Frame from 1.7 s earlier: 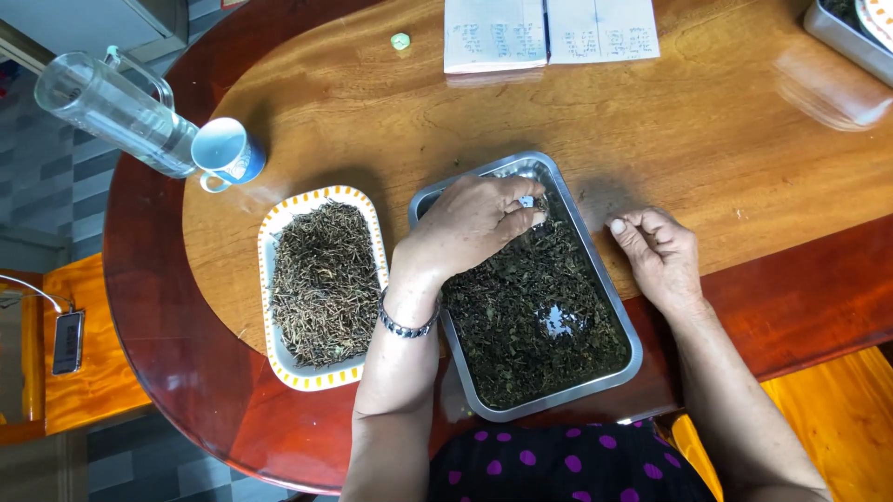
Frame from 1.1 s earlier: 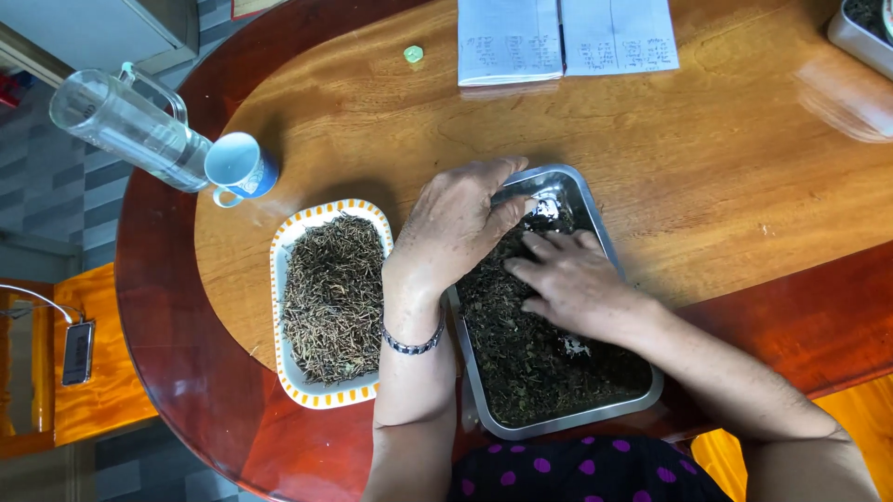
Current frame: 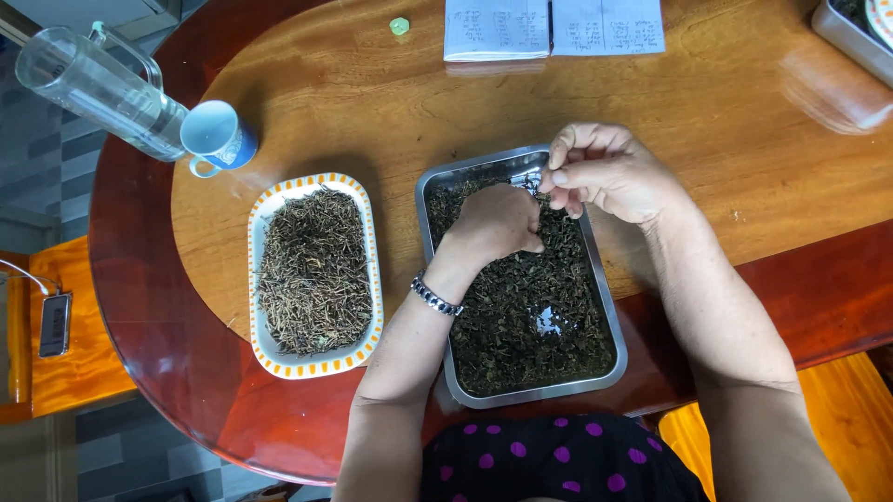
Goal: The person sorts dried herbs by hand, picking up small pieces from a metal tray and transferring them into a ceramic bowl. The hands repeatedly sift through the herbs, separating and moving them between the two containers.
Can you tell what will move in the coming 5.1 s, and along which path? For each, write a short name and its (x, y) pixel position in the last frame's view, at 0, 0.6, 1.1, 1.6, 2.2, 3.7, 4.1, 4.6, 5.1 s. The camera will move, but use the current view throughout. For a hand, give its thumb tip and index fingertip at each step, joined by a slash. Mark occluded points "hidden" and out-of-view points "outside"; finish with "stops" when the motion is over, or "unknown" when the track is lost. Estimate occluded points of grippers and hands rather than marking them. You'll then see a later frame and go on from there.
left hand: (541, 248)/(537, 238) (514, 201)/(509, 198) (491, 231)/(492, 224) (499, 216)/(493, 217) (504, 226)/(505, 217) (506, 192)/(506, 185) (506, 207)/(513, 198) (481, 241)/(469, 236) (494, 211)/(488, 220)
right hand: (554, 177)/(553, 164) (505, 231)/(499, 223) (526, 211)/(525, 212) (521, 218)/(517, 211) (541, 216)/(533, 210) (541, 198)/(534, 192) (532, 220)/(527, 223) (533, 191)/(534, 197) (549, 194)/(544, 182)

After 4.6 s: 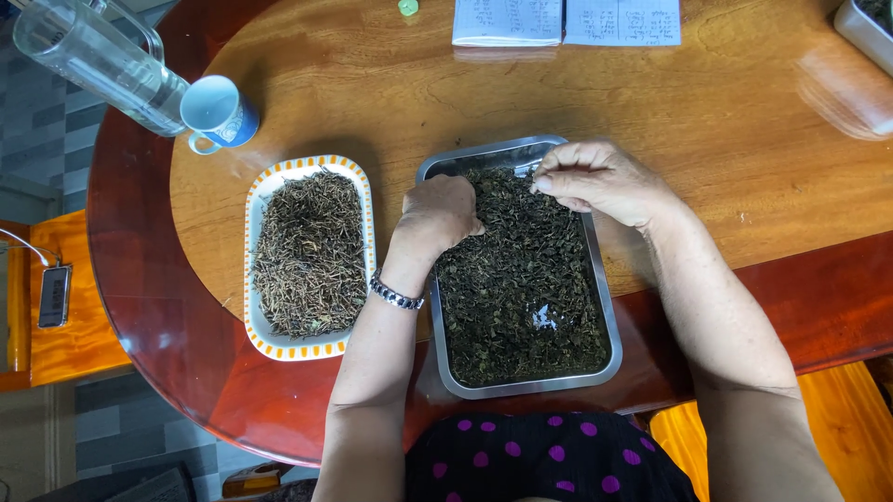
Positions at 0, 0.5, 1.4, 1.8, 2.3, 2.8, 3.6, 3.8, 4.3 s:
left hand: (481, 231)/(469, 226) (494, 201)/(488, 210) (499, 208)/(505, 204) (503, 201)/(508, 201) (499, 179)/(494, 192) (492, 192)/(488, 200) (493, 203)/(491, 207) (489, 183)/(490, 187) (505, 161)/(500, 168)
right hand: (535, 182)/(536, 189) (551, 186)/(546, 173) (547, 194)/(538, 196) (533, 227)/(520, 228) (528, 221)/(530, 224) (527, 237)/(519, 237) (520, 223)/(510, 221) (513, 227)/(511, 223) (522, 234)/(515, 232)

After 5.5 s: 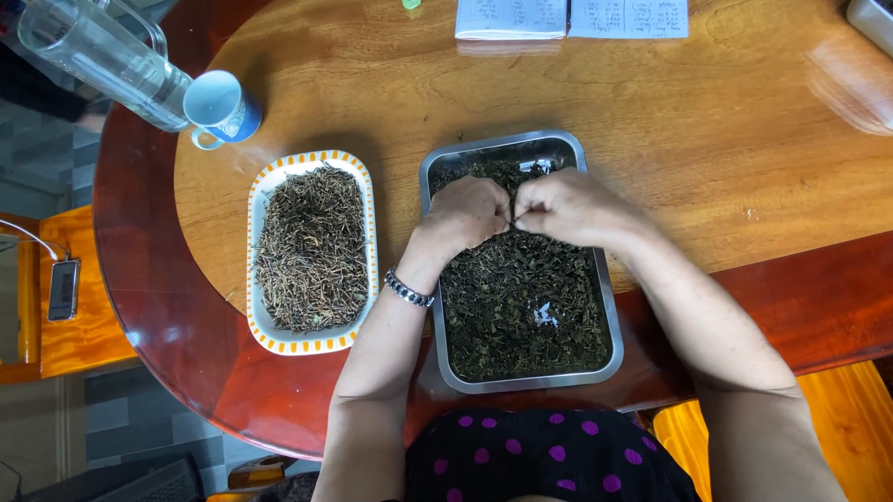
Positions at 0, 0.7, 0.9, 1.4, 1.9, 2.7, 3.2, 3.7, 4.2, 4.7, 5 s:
left hand: (508, 224)/(509, 228) (473, 136)/(484, 124) (479, 163)/(485, 155) (477, 172)/(469, 175) (473, 171)/(472, 175) (485, 161)/(480, 153) (426, 179)/(433, 182) (511, 201)/(520, 197) (509, 230)/(512, 220) (502, 180)/(501, 181) (502, 175)/(495, 168)
right hand: (523, 225)/(518, 224) (511, 227)/(507, 226) (515, 228)/(514, 231) (516, 215)/(520, 214) (517, 215)/(520, 215) (532, 201)/(536, 199) (529, 204)/(535, 199) (536, 195)/(540, 192) (537, 205)/(536, 198) (519, 228)/(513, 227) (520, 215)/(519, 216)

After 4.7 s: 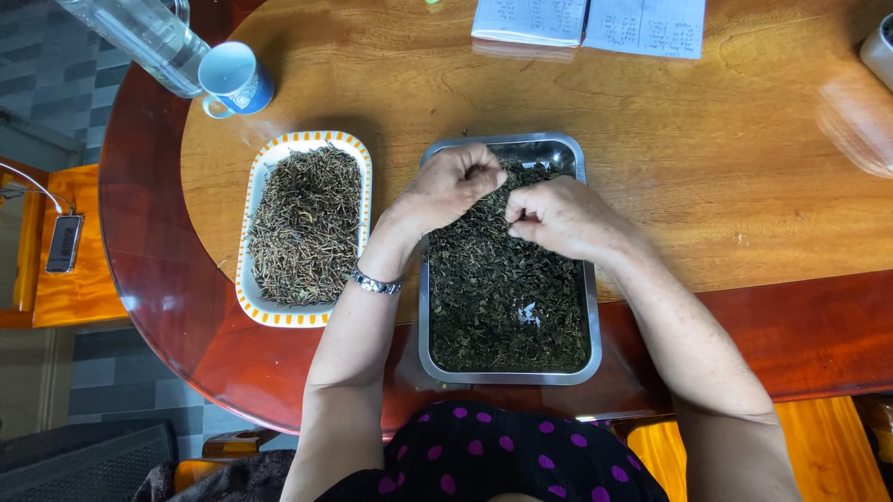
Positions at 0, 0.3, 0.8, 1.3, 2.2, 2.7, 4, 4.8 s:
left hand: (500, 176)/(500, 177) (500, 170)/(493, 162) (489, 182)/(497, 174) (473, 211)/(475, 210) (489, 151)/(488, 145) (488, 153)/(492, 140) (488, 198)/(488, 200) (485, 201)/(489, 204)
right hand: (512, 225)/(506, 223) (514, 212)/(514, 213) (508, 225)/(506, 226) (521, 198)/(510, 194) (538, 192)/(533, 179) (502, 210)/(497, 206) (531, 229)/(524, 250) (541, 241)/(540, 231)

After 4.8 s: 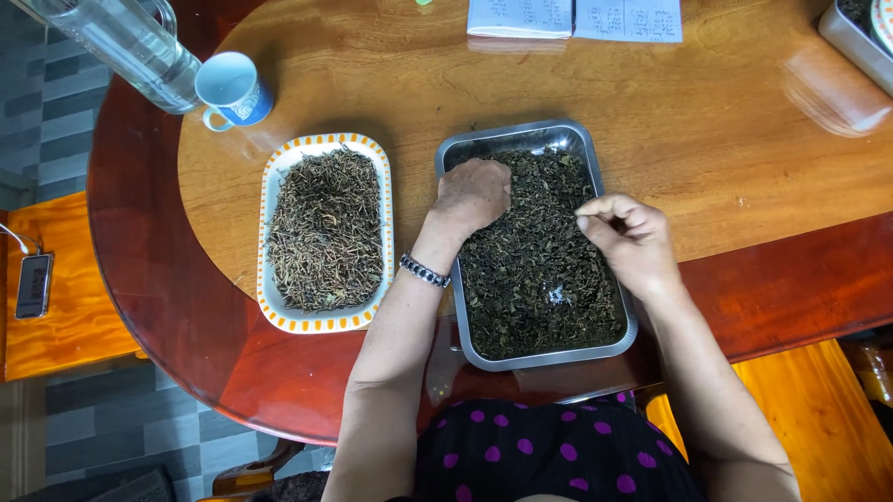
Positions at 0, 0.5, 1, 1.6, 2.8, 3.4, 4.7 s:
left hand: (505, 192)/(508, 194) (525, 160)/(529, 156) (509, 211)/(502, 213) (506, 205)/(509, 204) (555, 244)/(555, 238) (544, 202)/(536, 199) (559, 186)/(564, 187)
right hand: (576, 221)/(575, 211) (563, 213)/(557, 212) (576, 229)/(568, 229) (577, 236)/(570, 235) (590, 248)/(593, 249) (569, 242)/(561, 242) (562, 252)/(553, 251)

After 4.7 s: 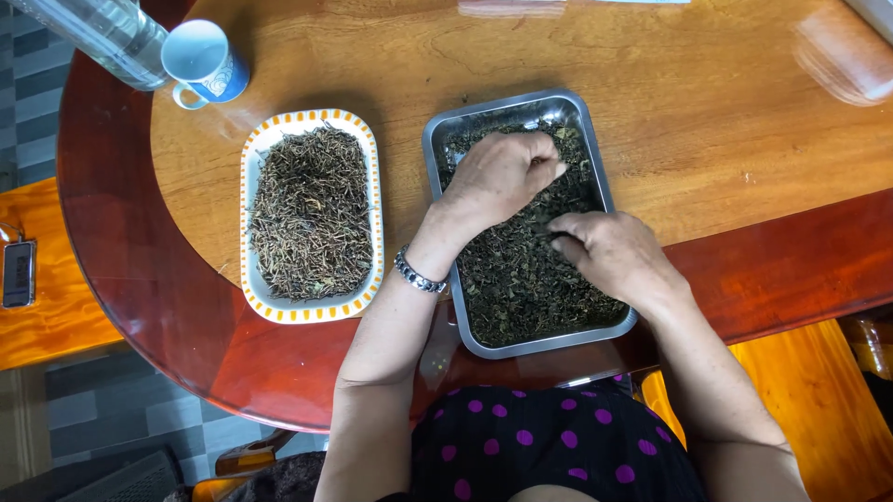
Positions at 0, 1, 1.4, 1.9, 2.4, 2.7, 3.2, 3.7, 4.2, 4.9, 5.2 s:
left hand: (557, 168)/(563, 168) (546, 180)/(556, 180) (534, 188)/(535, 194) (516, 173)/(523, 176) (508, 197)/(512, 192) (507, 191)/(507, 196) (554, 218)/(548, 223) (558, 210)/(552, 213) (383, 130)/(371, 146) (231, 156)/(220, 120) (257, 155)/(244, 123)
right hand: (560, 237)/(551, 236) (562, 220)/(557, 222) (574, 225)/(574, 226) (557, 212)/(551, 213) (563, 205)/(557, 210) (554, 216)/(553, 220) (582, 218)/(580, 220) (593, 229)/(594, 232) (566, 178)/(562, 173) (281, 121)/(285, 109) (474, 272)/(469, 244)

